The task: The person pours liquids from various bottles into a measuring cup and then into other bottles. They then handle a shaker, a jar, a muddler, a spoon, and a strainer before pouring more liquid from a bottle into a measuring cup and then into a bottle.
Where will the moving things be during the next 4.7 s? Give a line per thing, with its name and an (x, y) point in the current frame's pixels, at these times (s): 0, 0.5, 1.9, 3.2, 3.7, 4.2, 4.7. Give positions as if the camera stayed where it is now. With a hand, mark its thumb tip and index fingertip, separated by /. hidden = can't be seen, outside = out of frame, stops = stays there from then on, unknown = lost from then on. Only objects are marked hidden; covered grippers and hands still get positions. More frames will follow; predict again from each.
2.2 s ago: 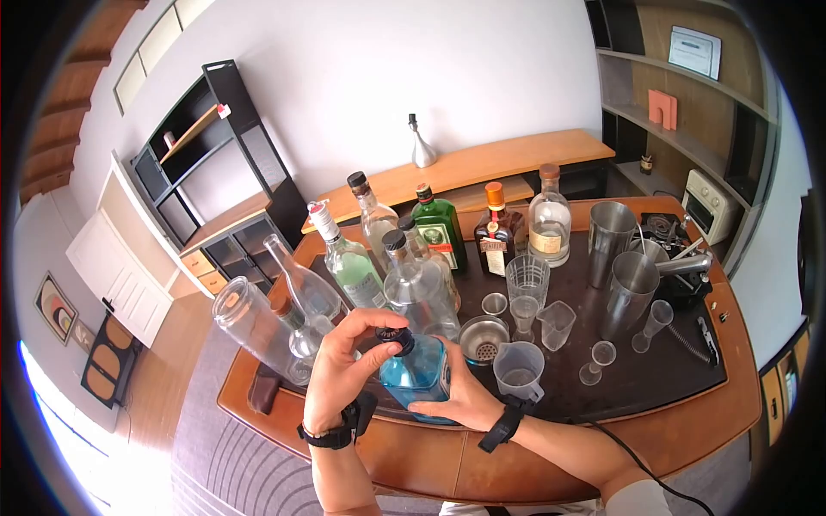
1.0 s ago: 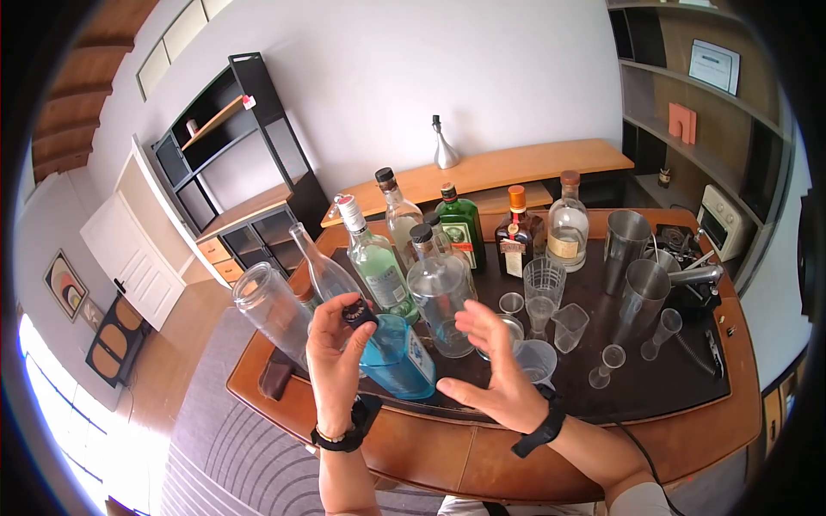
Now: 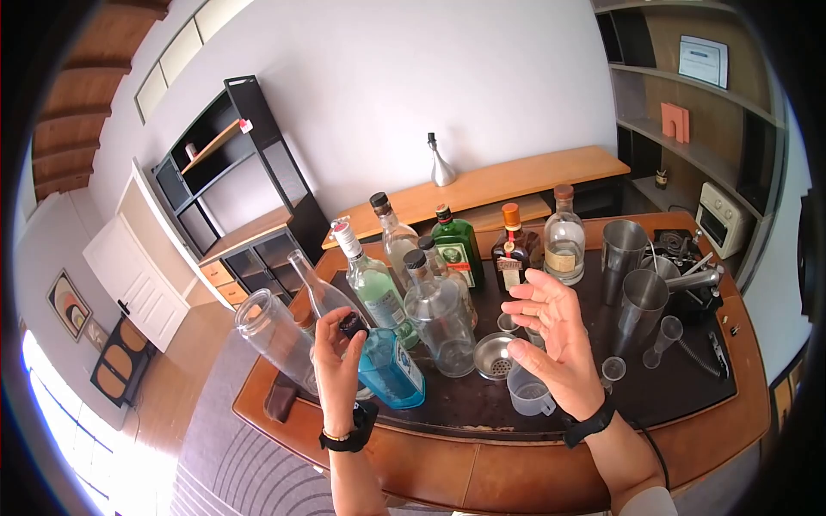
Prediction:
clear liquor bottle with brown label: (400, 245) (400, 245) (400, 252) (358, 143) (593, 276) (646, 380) (639, 379)
black-topped cork stopper: (378, 200) (378, 200) (382, 199) (355, 38) (610, 74) (694, 310) (677, 314)
left hand: (363, 336)/(347, 312) (314, 332)/(316, 321) (227, 349)/(240, 338) (237, 352)/(257, 350) (264, 341)/(279, 326) (454, 355)/(460, 347) (520, 371)/(525, 361)
right hand: (508, 350)/(532, 273) (520, 337)/(541, 265) (385, 223)/(393, 204) (358, 70)/(368, 60) (638, 136)/(618, 117) (671, 354)/(674, 308) (649, 365)/(655, 314)

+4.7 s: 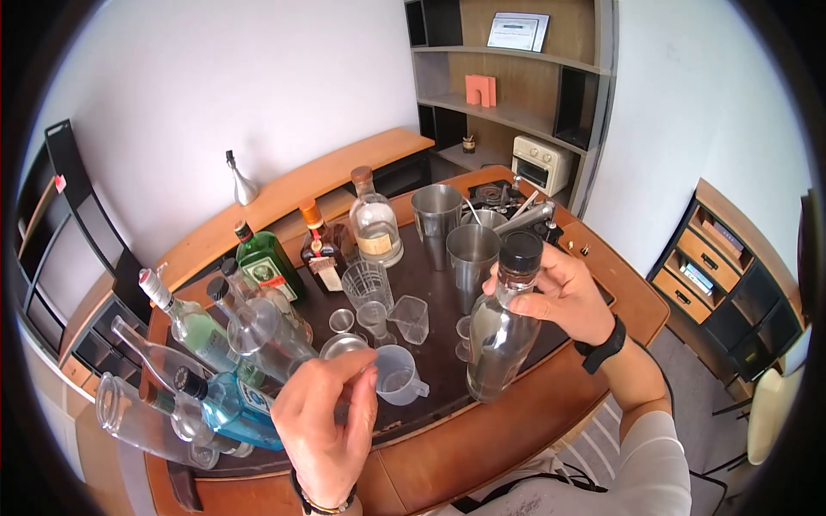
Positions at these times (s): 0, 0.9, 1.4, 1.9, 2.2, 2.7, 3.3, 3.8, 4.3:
clear liquor bottle with brown label: (503, 329) (495, 328) (514, 322) (516, 329) (498, 372) (468, 380) (467, 371) (460, 384) (449, 383)
black-topped cork stopper: (520, 252) (479, 250) (482, 251) (479, 273) (435, 354) (397, 375) (403, 358) (395, 379) (377, 376)
left hand: (365, 372)/(364, 360) (464, 326)/(437, 258) (519, 277)/(491, 212) (517, 305)/(497, 231) (506, 393)/(477, 298) (467, 409)/(411, 339) (440, 406)/(406, 315) (430, 415)/(386, 344) (426, 407)/(375, 342)
right hand: (509, 312)/(494, 261) (492, 378)/(497, 293) (498, 378)/(496, 296) (498, 392)/(493, 306) (488, 422)/(472, 335) (471, 423)/(452, 341) (470, 417)/(455, 336) (466, 419)/(449, 342) (460, 421)/(444, 343)

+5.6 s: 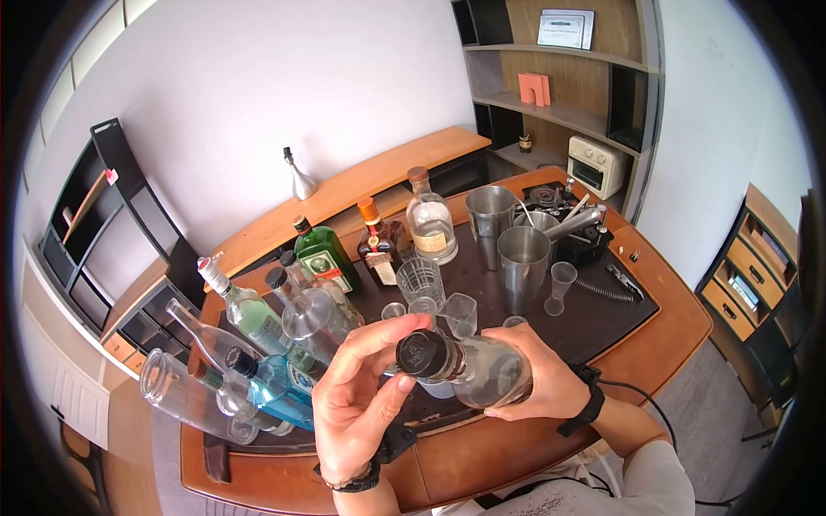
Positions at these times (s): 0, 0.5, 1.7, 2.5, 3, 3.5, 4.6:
clear liquor bottle with brown label: (485, 370) (485, 373) (490, 381) (492, 382) (493, 380) (492, 382) (526, 344)
black-topped cork stopper: (423, 353) (421, 358) (428, 373) (427, 377) (427, 378) (425, 378) (194, 376)
left hand: (418, 381)/(392, 314) (437, 389)/(418, 322) (468, 406)/(435, 341) (467, 411)/(432, 347) (471, 406)/(429, 347) (464, 405)/(419, 347) (172, 395)/(186, 344)
right hand: (491, 411)/(487, 333) (491, 413)/(488, 335) (494, 417)/(492, 340) (497, 419)/(493, 341) (497, 417)/(493, 341) (497, 418)/(493, 342) (548, 374)/(527, 312)

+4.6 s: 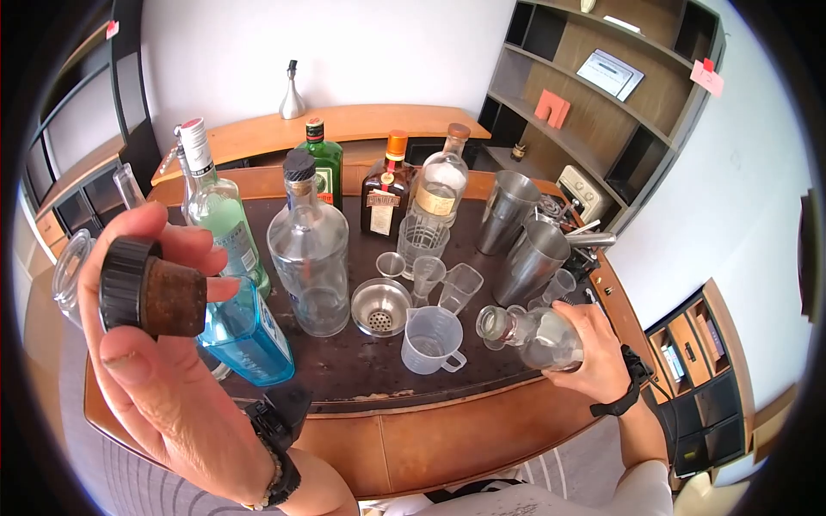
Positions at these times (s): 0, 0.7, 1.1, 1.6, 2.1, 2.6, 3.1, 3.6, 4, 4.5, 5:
clear liquor bottle with brown label: (542, 337) (533, 335) (531, 334) (532, 334) (532, 335) (533, 336) (531, 335) (531, 335) (530, 339) (539, 366) (413, 354)
black-topped cork stopper: (150, 290) (144, 299) (153, 296) (161, 296) (168, 294) (166, 294) (164, 294) (155, 294) (150, 297) (157, 298) (170, 292)
left hand: (95, 333)/(148, 214) (91, 353)/(143, 215) (83, 352)/(129, 222) (90, 363)/(135, 224) (101, 356)/(143, 220) (112, 351)/(148, 219) (120, 351)/(147, 221) (112, 351)/(140, 223) (105, 353)/(142, 221) (116, 346)/(155, 215) (136, 334)/(159, 213)
right hand: (551, 371)/(558, 305) (557, 360)/(544, 301) (557, 360)/(539, 301) (558, 360)/(539, 301) (560, 361)/(540, 304) (560, 362)/(539, 303) (560, 361)/(538, 304) (559, 360)/(537, 302) (552, 367)/(540, 303) (521, 427)/(537, 328) (389, 438)/(405, 309)

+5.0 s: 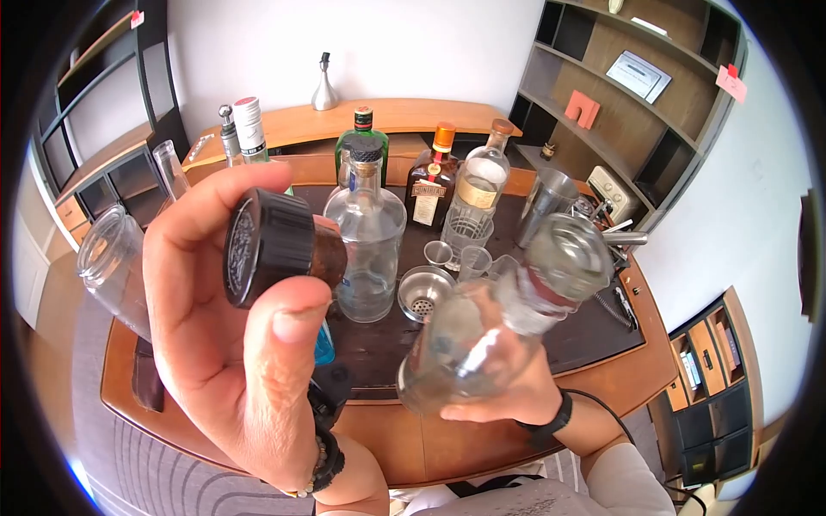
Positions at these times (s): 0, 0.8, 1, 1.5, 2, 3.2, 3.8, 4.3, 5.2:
clear liquor bottle with brown label: (475, 335) (413, 300) (413, 302) (405, 308) stops
black-topped cork stopper: (281, 249) (273, 240) (291, 235) (333, 222) (435, 226) (444, 228) (424, 237) (419, 230) (301, 247)
translucent plastic measuring cup: (459, 326) (459, 326) (459, 326) (459, 326) (511, 305) (523, 320) (528, 325) (559, 314) (597, 164)
left hand: (259, 289)/(253, 170) (265, 271)/(248, 175) (288, 253)/(269, 168) (374, 233)/(286, 169) (524, 238)/(351, 173) (505, 256)/(391, 166) (517, 249)/(336, 162) (509, 251)/(332, 183) (372, 259)/(284, 199)
right hand: (446, 419)/(464, 293) (384, 361)/(412, 268) (391, 364)/(420, 260) (530, 338)/(533, 314) (511, 357)/(518, 342) (529, 354)/(529, 343) (532, 357)/(533, 344) (552, 341)/(551, 327) (596, 166)/(580, 170)

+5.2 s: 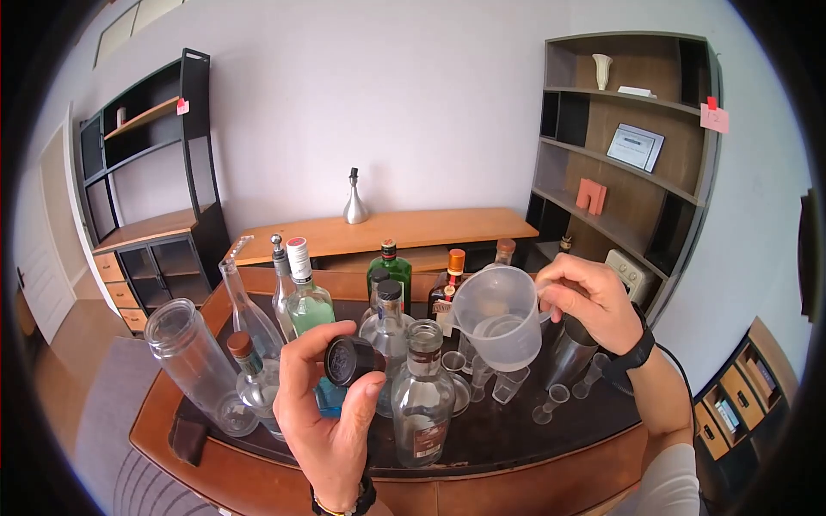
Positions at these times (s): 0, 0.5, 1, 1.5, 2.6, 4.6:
translucent plastic measuring cup: (498, 316) (494, 307) (489, 304) (487, 300) stops
left hand: (387, 369)/(340, 335) (374, 366)/(335, 333) stops
right hand: (546, 291)/(538, 294) (528, 270)/(523, 271) (514, 264)/(514, 264) (504, 259)/(505, 258) (496, 259)/(500, 256) (490, 260)/(490, 255)

